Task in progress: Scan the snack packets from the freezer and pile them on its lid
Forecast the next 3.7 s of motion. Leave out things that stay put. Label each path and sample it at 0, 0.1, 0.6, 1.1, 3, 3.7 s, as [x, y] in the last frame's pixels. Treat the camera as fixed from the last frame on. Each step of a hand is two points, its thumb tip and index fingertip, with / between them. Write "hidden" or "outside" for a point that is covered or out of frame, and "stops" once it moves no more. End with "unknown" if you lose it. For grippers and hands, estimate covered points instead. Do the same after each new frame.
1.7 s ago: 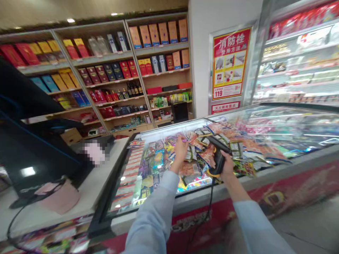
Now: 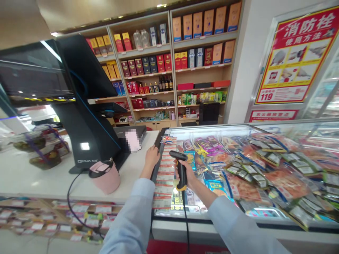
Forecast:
orange snack packet: [173, 137] [172, 137] [167, 138] [160, 141] hidden [162, 141]
left hand: [157, 152]/[159, 150] [159, 152]/[161, 150] [166, 146]/[169, 145] [160, 148]/[158, 146] unknown
right hand: [179, 160]/[174, 164] [178, 161]/[173, 165] [178, 160]/[173, 166] [179, 160]/[175, 166] [180, 164]/[176, 171] [181, 164]/[176, 170]

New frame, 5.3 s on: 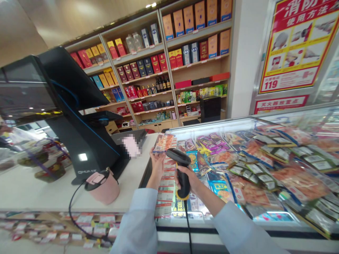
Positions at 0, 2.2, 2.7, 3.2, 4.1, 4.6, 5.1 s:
black and yellow barcode scanner: [182, 170] [177, 177] [177, 176] [188, 171] [188, 177] [213, 172] outside
orange snack packet: [164, 143] hidden [151, 150] [148, 146] [152, 145] [160, 150] hidden
right hand: [178, 166]/[176, 170] [171, 179]/[174, 182] [170, 177]/[172, 178] [181, 173]/[182, 174] [181, 179]/[183, 181] [206, 174]/[206, 175] [337, 169]/[314, 168]

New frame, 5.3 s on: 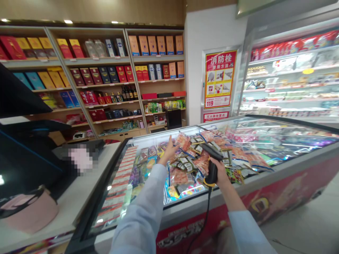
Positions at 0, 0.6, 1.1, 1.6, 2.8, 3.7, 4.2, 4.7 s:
black and yellow barcode scanner: [212, 163] [217, 169] [218, 169] [217, 169] [200, 174] [204, 176] [195, 152] [195, 153]
orange snack packet: [183, 142] [181, 149] stops
green-edged snack packet with white labels: hidden hidden hidden [182, 155] [173, 140] [166, 138] [161, 136] [159, 138]
left hand: [180, 144]/[172, 135] [178, 148]/[179, 148] [177, 151]/[176, 155] [180, 150]/[177, 154] [168, 134]/[167, 137] [161, 131]/[159, 135] [156, 132]/[156, 135] [154, 133]/[154, 136]
right hand: [209, 158]/[209, 162] [217, 163]/[214, 168] [218, 164]/[214, 168] [217, 162]/[214, 168] [192, 171]/[193, 175] [197, 177]/[198, 179] [193, 153]/[190, 154] [193, 154]/[190, 154]

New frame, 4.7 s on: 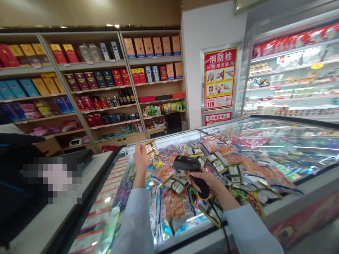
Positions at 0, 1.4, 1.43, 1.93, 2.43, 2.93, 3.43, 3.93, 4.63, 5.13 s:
black and yellow barcode scanner: [194, 171] [193, 172] [193, 172] [193, 172] [200, 176] [122, 208] [119, 207] [119, 215] [135, 202] [186, 174]
green-edged snack packet with white labels: [150, 150] [153, 152] [153, 152] [154, 151] [139, 152] [81, 186] [88, 196] [94, 203] [93, 204] [90, 205]
left hand: [143, 144]/[144, 148] [145, 146]/[145, 149] [145, 146]/[145, 150] [145, 145]/[145, 149] [129, 143]/[129, 147] [67, 177]/[67, 181] [79, 187]/[82, 188] [78, 199]/[72, 190] [81, 190]/[73, 184] [155, 174]/[147, 170]
right hand: [192, 174]/[188, 173] [191, 177]/[188, 174] [190, 177]/[188, 174] [190, 176]/[188, 173] [196, 172]/[190, 175] [110, 216]/[116, 209] [113, 202]/[116, 208] [115, 205]/[114, 214] [133, 191]/[127, 199] [183, 167]/[179, 172]

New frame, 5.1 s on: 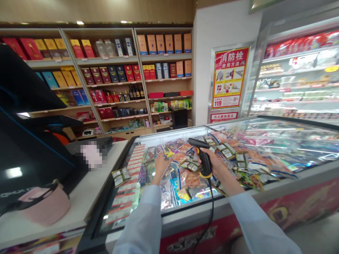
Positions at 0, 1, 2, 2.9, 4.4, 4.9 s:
black and yellow barcode scanner: [203, 155] [209, 155] [194, 155] [198, 155] [149, 176] [148, 180]
orange snack packet: [179, 157] [178, 158] [165, 145] [165, 145] [118, 167] [120, 167]
left hand: [171, 158]/[164, 155] [177, 161]/[170, 152] [167, 151]/[160, 147] [166, 150]/[160, 147] [118, 170]/[106, 172] [118, 168]/[102, 169]
right hand: [200, 149]/[196, 153] [207, 151]/[201, 153] [191, 156]/[191, 156] [195, 153]/[192, 157] [146, 169]/[142, 177] [147, 171]/[142, 180]

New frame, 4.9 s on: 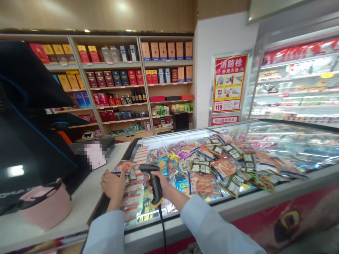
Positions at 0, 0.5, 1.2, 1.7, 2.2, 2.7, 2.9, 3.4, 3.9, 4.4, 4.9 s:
black and yellow barcode scanner: [154, 181] [160, 178] [226, 166] [227, 164] [200, 151] [199, 153] [197, 154] [198, 155] [198, 155] [200, 156] [206, 151]
green-edged snack packet with white labels: [201, 167] [201, 167] [202, 167] [197, 164] [171, 153] [168, 152] [165, 151] [165, 151] [164, 150] [164, 150] [157, 146]
left hand: [122, 169]/[106, 170] [99, 169]/[116, 154] [197, 173]/[193, 160] [194, 168]/[189, 156] [171, 155]/[161, 150] [172, 155]/[168, 151] [170, 154]/[167, 151] [170, 153]/[167, 150] [168, 153]/[165, 148] [168, 152]/[165, 148] [163, 149]/[157, 143]
right hand: [153, 172]/[148, 181] [159, 170]/[153, 175] [226, 161]/[222, 163] [226, 158]/[222, 161] [198, 144]/[196, 149] [196, 147]/[194, 153] [194, 149]/[192, 156] [194, 151]/[195, 159] [194, 153]/[193, 158] [195, 152]/[195, 158] [203, 145]/[199, 151]

